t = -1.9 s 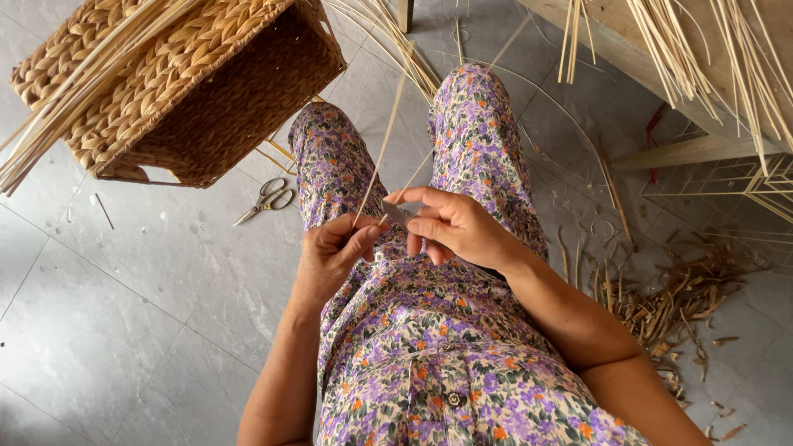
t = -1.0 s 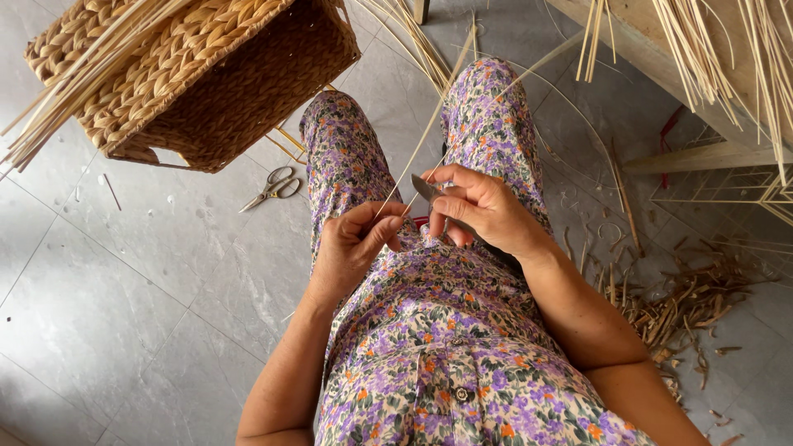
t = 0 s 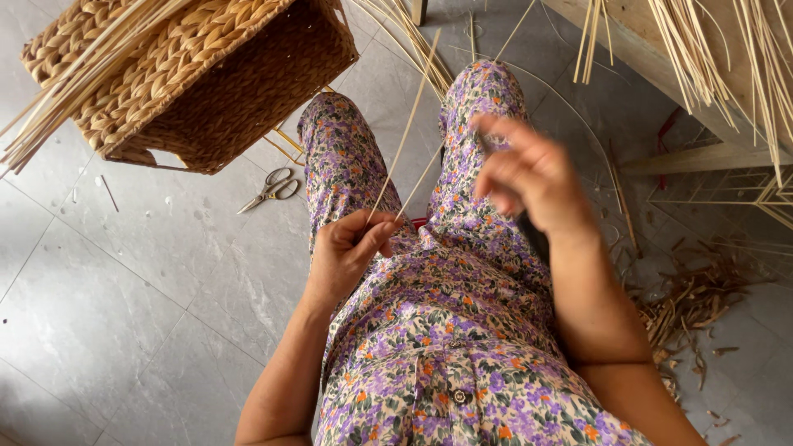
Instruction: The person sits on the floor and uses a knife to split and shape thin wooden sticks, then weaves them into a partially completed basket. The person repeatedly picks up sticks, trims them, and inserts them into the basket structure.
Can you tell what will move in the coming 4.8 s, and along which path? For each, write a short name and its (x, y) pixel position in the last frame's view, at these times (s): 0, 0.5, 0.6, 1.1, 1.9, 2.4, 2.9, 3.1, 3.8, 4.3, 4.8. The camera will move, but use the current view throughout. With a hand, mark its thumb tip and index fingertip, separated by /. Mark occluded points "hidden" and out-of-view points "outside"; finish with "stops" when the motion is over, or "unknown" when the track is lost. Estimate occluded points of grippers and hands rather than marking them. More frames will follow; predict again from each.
knife with black and red handle: (518, 204) (475, 216) (451, 229) (508, 196) (473, 214) (529, 173) (458, 218) (492, 202) (508, 142) outside outside
thin bamboo strip: (449, 136) (473, 125) (467, 130) (472, 139) (472, 133) (490, 139) (472, 131) (475, 140) (517, 73) outside outside
thin bamboo strip: (392, 167) (404, 172) (409, 163) (406, 180) (406, 178) (400, 195) (395, 186) (386, 183) (416, 132) (373, 125) (392, 114)
left hand: (390, 226)/(398, 223) (403, 220)/(411, 222) (404, 214)/(411, 217) (403, 226)/(408, 225) (399, 220)/(406, 221) (385, 240)/(391, 240) (388, 231)/(395, 232) (378, 237)/(386, 238) (397, 199)/(406, 188) (369, 178)/(380, 171) (376, 179)/(386, 169)
right hand: (494, 159)/(478, 125) (452, 193)/(434, 172) (432, 211)/(412, 192) (486, 150)/(470, 132) (450, 180)/(439, 176) (517, 124)/(506, 120) (438, 200)/(423, 189) (476, 160)/(464, 155) (480, 145)/(473, 156) (777, 50)/(769, 71) (789, 86)/outside

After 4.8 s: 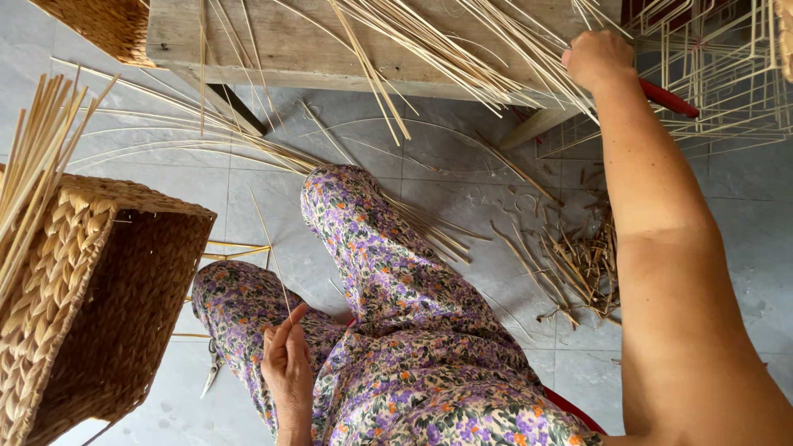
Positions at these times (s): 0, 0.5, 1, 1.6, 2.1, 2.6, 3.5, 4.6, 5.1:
knife with black and red handle: (644, 89) (422, 245) (358, 331) (364, 325) (429, 252) (372, 334) (367, 345) (379, 316) (377, 335)
thin bamboo strip: (275, 260) (286, 234) (314, 244) (314, 309) (315, 329) (347, 266) (348, 269) (344, 261) (345, 254)
left hand: (295, 326)/(300, 307) (293, 315)/(301, 301) (302, 322)/(308, 310) (296, 375)/(302, 364) (293, 387)/(298, 377) (323, 343)/(323, 329) (317, 349)/(320, 339) (312, 351)/(316, 345) (318, 345)/(319, 331)
right hand: (563, 50)/(579, 58) (380, 198)/(360, 209) (320, 320)/(295, 296) (329, 307)/(311, 303) (400, 199)/(388, 193) (335, 320)/(313, 311) (336, 333)/(320, 331) (346, 294)/(332, 291) (338, 316)/(321, 311)

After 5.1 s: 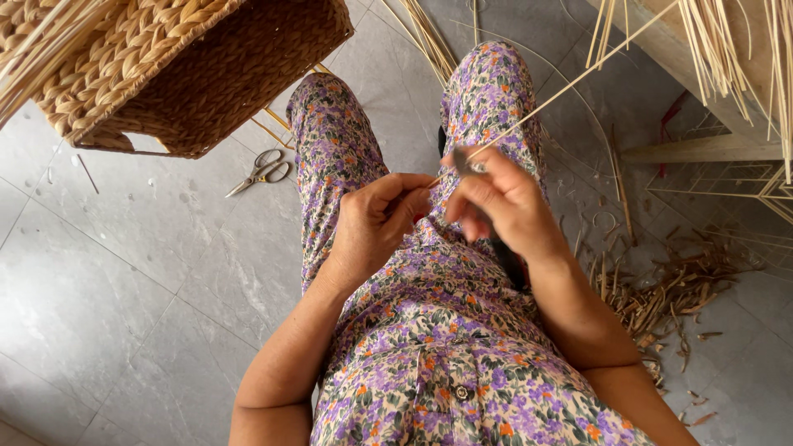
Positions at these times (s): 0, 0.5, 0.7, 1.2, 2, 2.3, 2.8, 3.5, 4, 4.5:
knife with black and red handle: (491, 223) (493, 216) (531, 189) (502, 205) (458, 228) (502, 206) (496, 206) (514, 198) (629, 168) (590, 180)
thin bamboo strip: (520, 121) (495, 135) (515, 125) (528, 114) (506, 115) (501, 120) (517, 101) (531, 99) (543, 138) (268, 22)
left hand: (423, 197)/(429, 186) (413, 194)/(417, 194) (405, 202)/(409, 202) (405, 197)/(409, 195) (406, 199)/(410, 195) (384, 213)/(391, 210) (401, 219)/(382, 184) (406, 208)/(409, 199) (356, 229)/(360, 218) (321, 165)/(325, 155)
right hand: (467, 180)/(449, 166) (470, 173)/(454, 165) (527, 133)/(509, 125) (481, 161)/(464, 142) (429, 203)/(419, 186) (478, 161)/(465, 152) (479, 158)/(468, 148) (499, 143)/(486, 135) (658, 104)/(650, 90) (605, 120)/(585, 103)

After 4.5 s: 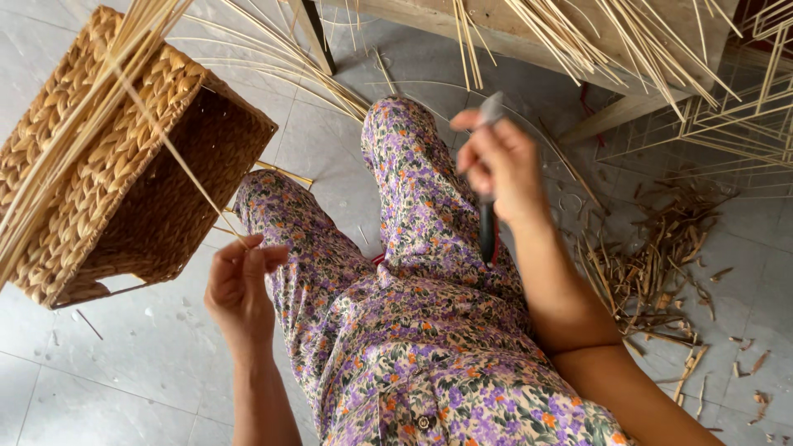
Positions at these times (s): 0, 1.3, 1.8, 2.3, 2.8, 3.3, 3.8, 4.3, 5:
knife with black and red handle: (489, 183) (691, 24) hidden hidden hidden (508, 47) (511, 37) (494, 65) (410, 220)
thin bamboo strip: (176, 155) outside hidden hidden hidden hidden hidden hidden hidden
flat bamboo stick: hidden hidden hidden (473, 30) (476, 24) (484, 18) (488, 13) (459, 46) (337, 210)
right hand: (478, 133)/(459, 125) (662, 23)/(667, 32) (574, 9)/(571, 22) (459, 11)/(475, 3) outside outside outside (457, 27)/(460, 23) (397, 195)/(384, 198)

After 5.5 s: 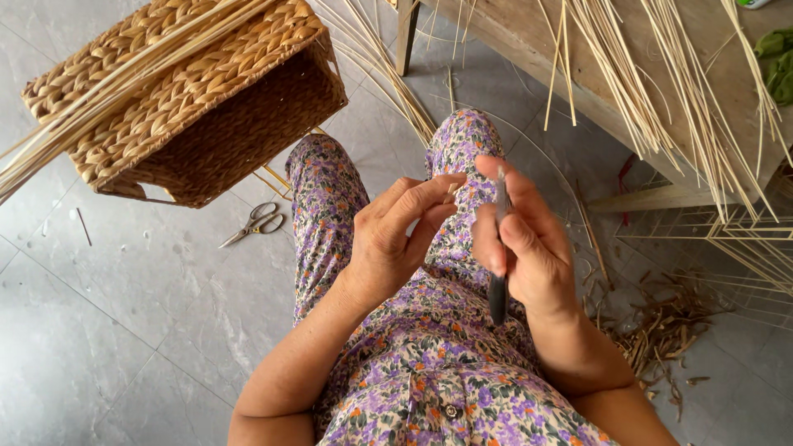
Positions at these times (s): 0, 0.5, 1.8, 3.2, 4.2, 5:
knife with black and red handle: (499, 245) (473, 257) (471, 257) (467, 253) (466, 260) (453, 254)
flat bamboo stick: (451, 192) (452, 198) (445, 194) (441, 194) (427, 193) (400, 152)
left hand: (451, 205)/(457, 178) (449, 214)/(446, 183) (445, 211)/(440, 188) (435, 202)/(439, 182) (431, 199)/(420, 167) (406, 109)/(391, 109)
right hand: (515, 220)/(483, 169) (485, 225)/(460, 182) (477, 226)/(453, 188) (471, 215)/(451, 185) (450, 207)/(430, 184) (412, 199)/(402, 191)

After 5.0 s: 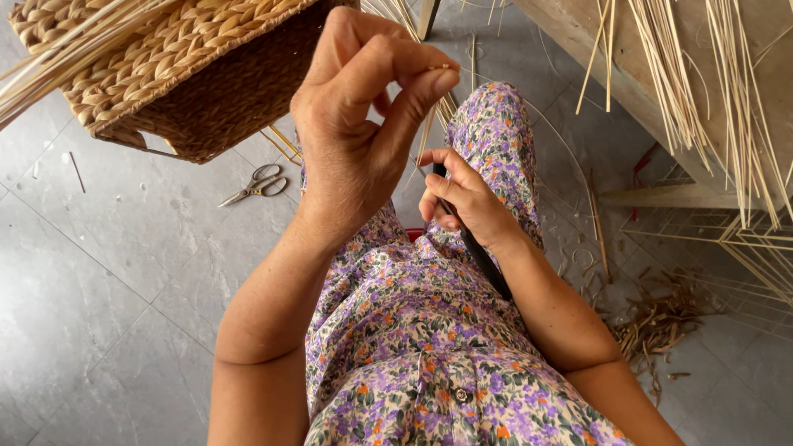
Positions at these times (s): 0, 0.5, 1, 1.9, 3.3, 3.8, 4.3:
knife with black and red handle: (468, 235) (466, 234) (485, 222) (497, 203) (533, 183) (483, 190) (502, 190)
flat bamboo stick: (430, 121) (363, 73) (383, 103) (475, 184) (558, 121) (515, 84) (476, 88)
left hand: (456, 72)/(439, 70) outside/(182, 3) (330, 212)/(336, 212) (449, 256)/(473, 245) (444, 235)/(452, 237) (436, 198)/(443, 192) (379, 190)/(390, 187)
right hand: (432, 174)/(421, 165) (433, 186)/(425, 176) (462, 167)/(444, 168) (475, 173)/(460, 172) (525, 134)/(499, 144) (464, 138)/(440, 150) (503, 157)/(490, 129)

